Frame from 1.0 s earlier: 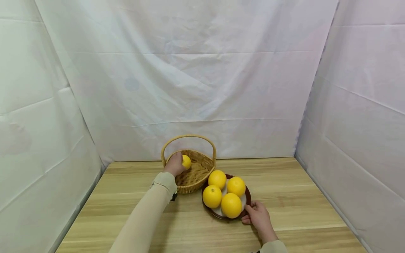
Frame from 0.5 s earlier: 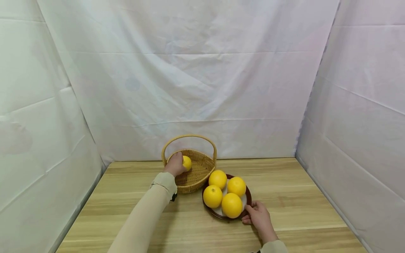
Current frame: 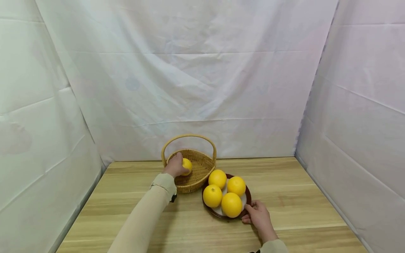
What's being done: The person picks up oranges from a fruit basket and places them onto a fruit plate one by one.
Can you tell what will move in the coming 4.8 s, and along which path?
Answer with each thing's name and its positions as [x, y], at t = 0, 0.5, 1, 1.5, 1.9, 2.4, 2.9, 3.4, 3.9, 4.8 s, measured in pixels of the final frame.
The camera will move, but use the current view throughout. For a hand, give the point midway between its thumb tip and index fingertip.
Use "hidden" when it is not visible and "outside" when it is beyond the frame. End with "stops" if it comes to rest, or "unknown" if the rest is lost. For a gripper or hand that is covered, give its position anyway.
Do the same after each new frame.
yellow orange: [185, 167] [186, 166] [185, 166] [185, 169] [185, 171] [185, 174] [185, 176] [188, 176] [192, 174] [201, 169]
left hand: [186, 167] [186, 166] [186, 165] [186, 167] [186, 170] [186, 172] [186, 175] [189, 175] [193, 173] [203, 169]

